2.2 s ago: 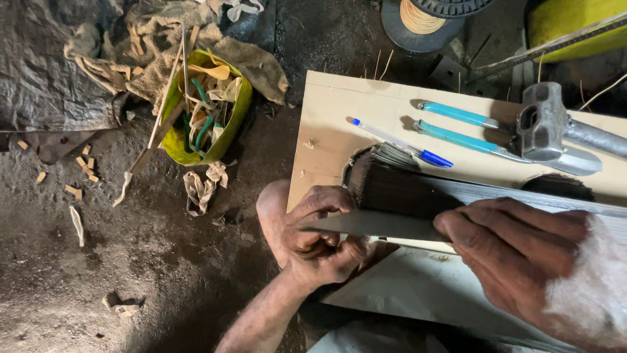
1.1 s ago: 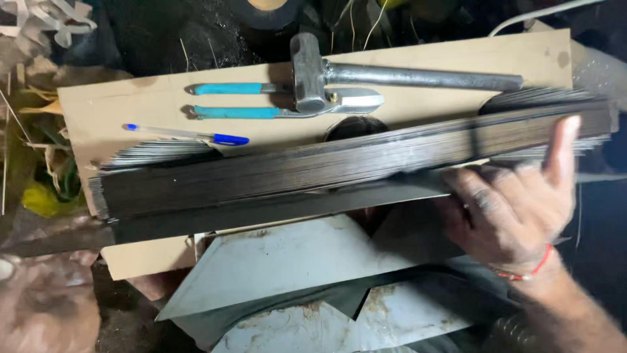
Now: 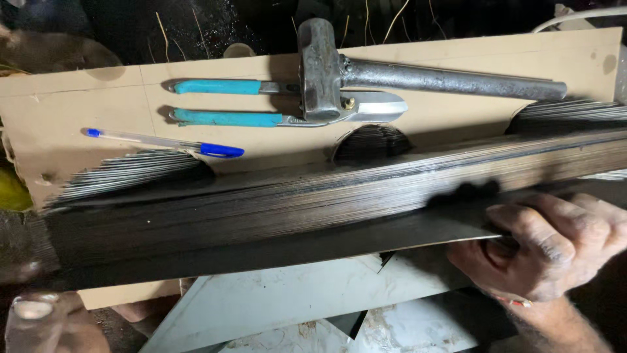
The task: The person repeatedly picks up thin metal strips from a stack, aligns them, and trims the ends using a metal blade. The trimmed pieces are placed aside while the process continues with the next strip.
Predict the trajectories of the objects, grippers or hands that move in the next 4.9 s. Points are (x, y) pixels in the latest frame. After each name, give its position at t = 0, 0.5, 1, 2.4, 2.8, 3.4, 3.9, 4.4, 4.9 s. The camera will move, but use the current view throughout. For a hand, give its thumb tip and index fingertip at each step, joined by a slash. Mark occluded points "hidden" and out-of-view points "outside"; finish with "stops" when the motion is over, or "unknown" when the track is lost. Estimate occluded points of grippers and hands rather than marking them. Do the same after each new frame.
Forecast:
thin notched metal strip: (313, 247) (317, 234) (370, 213) (388, 225) (383, 216) (355, 187) (362, 193) (368, 192) (368, 198)
left hand: (62, 293)/(65, 286) (71, 278)/(68, 263) (152, 273)/(98, 255) (387, 230)/(379, 221) (385, 235)/(381, 208) (292, 230)/(306, 229) (149, 238)/(136, 234) (197, 234)/(189, 227) (201, 232)/(194, 236)
right hand: (461, 229)/(507, 212) (451, 210)/(476, 182) (590, 179)/outside (514, 235)/(485, 217) (507, 252)/(474, 224) (578, 169)/(585, 167) (517, 178)/(511, 171) (516, 182)/(512, 175) (526, 187)/(528, 176)

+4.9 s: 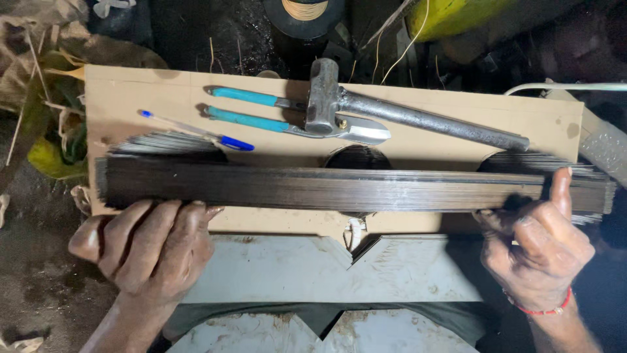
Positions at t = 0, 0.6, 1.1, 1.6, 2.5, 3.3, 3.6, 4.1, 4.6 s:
thin notched metal strip: (349, 281) (344, 280) (351, 279) (367, 277) (488, 225) (509, 224) (547, 224) (550, 220) (468, 204)
left hand: (207, 211)/(201, 212) (306, 288)/(318, 248) (307, 280)/(324, 256) (285, 304)/(307, 250) (420, 225)/(455, 203) (490, 227)/(509, 214) (533, 232)/(559, 214) (523, 243)/(561, 210) (380, 209)/(407, 176)
right hand: (489, 225)/(490, 215) (378, 298)/(356, 233) (378, 299)/(359, 240) (426, 315)/(408, 274) (529, 238)/(552, 220) (503, 234)/(525, 224) (510, 231)/(532, 217) (503, 227)/(519, 216) outside

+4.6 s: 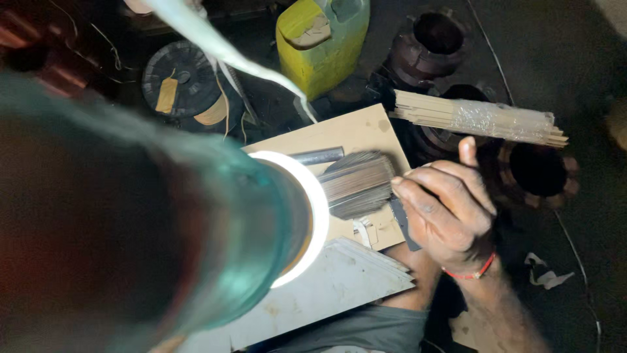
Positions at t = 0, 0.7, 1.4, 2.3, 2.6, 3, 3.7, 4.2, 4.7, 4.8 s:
thin notched metal strip: (314, 222) (239, 237) (270, 264) (242, 266) (230, 258) (224, 258) hidden hidden hidden hidden
thin notched metal strip: (294, 299) (294, 299) (294, 299) (294, 299) (294, 299) (294, 299) (266, 303) (279, 302) (286, 321) (275, 322)
left hand: (217, 255)/(218, 220) (174, 256)/(171, 250) (196, 271)/(186, 273) (187, 288)/(185, 286) (179, 275)/(178, 277) (141, 289)/(120, 288) (218, 351)/(210, 301) (212, 340)/(229, 297) outside/(217, 346) outside
right hand: (404, 182)/(398, 181) (442, 184)/(437, 179) (444, 199)/(441, 192) (400, 220)/(400, 205) (381, 207)/(394, 205) (387, 206)/(420, 216) (278, 339)/(237, 296) (296, 329)/(257, 289) outside/(253, 323) (326, 345)/(268, 315)

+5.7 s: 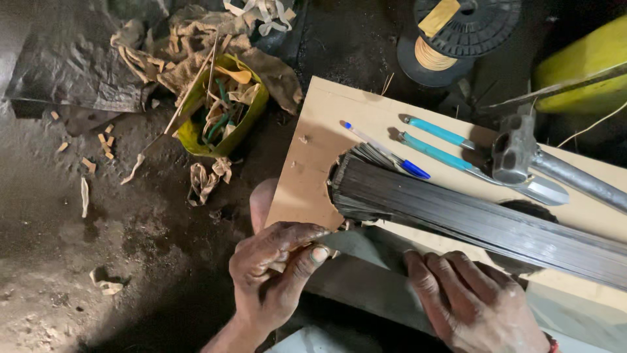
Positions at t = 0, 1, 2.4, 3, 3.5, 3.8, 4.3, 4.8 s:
thin notched metal strip: (402, 257) (394, 233) (468, 254) (471, 273) (469, 274) (464, 279) (471, 275) (488, 277)
left hand: (319, 254)/(314, 228) (340, 244)/(304, 198) (272, 209)/(278, 202) (237, 200)/(249, 191) (242, 206)/(254, 193) (245, 208)/(255, 191) (263, 216)/(267, 191) (316, 250)/(324, 235)
right hand: (430, 290)/(424, 260) (420, 260)/(428, 234) (557, 304)/(584, 293) (624, 326)/outside (592, 312)/outside (602, 326)/outside (602, 326)/outside outside

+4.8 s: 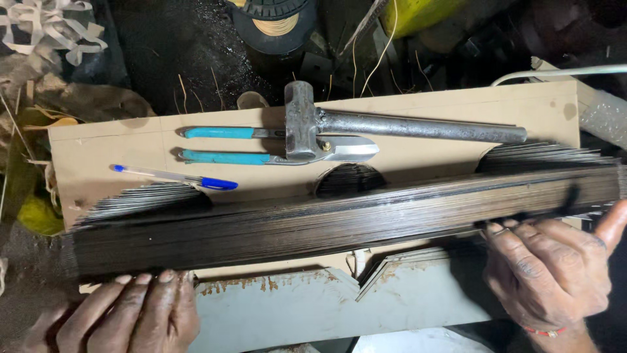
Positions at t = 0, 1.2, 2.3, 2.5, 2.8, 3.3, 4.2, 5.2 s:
thin notched metal strip: (338, 249) (342, 226) hidden hidden hidden hidden hidden hidden
thin notched metal strip: (355, 314) (355, 314) (360, 318) (358, 346) (367, 313) (443, 301) (505, 214) (541, 205)
left hand: (172, 299)/(164, 284) (208, 259)/(194, 253) (324, 341)/(347, 301) outside/(337, 319) outside/(313, 305) (360, 318)/(418, 268) (465, 247)/(523, 199) (525, 230)/(572, 188)
right hand: (499, 241)/(496, 233) (493, 221)/(498, 206) (397, 340)/(377, 288) outside/(393, 323) (565, 311)/(556, 299) (553, 276)/(567, 269) (525, 225)/(550, 203) (513, 217)/(539, 202)

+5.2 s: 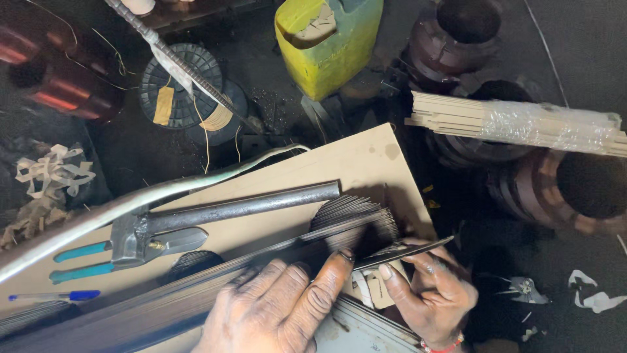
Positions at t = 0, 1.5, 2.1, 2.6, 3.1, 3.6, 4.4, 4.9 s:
thin notched metal strip: (364, 263) (414, 259) (286, 286) (191, 305) (159, 340) outside outside outside
flat metal blade: (416, 276) (416, 276) (416, 276) (416, 276) (416, 276) (416, 276) outside (300, 325)
left hand: (314, 303)/(341, 252) (361, 316)/(395, 259) (370, 276)/(403, 229) (135, 340)/(139, 315) (158, 324)/(146, 336) (142, 348)/outside (148, 352)/(142, 340) (142, 352)/(134, 333)
right hand: (386, 270)/(402, 250) (387, 265)/(402, 251) (423, 241)/(425, 249) (455, 210)/(452, 212) unknown

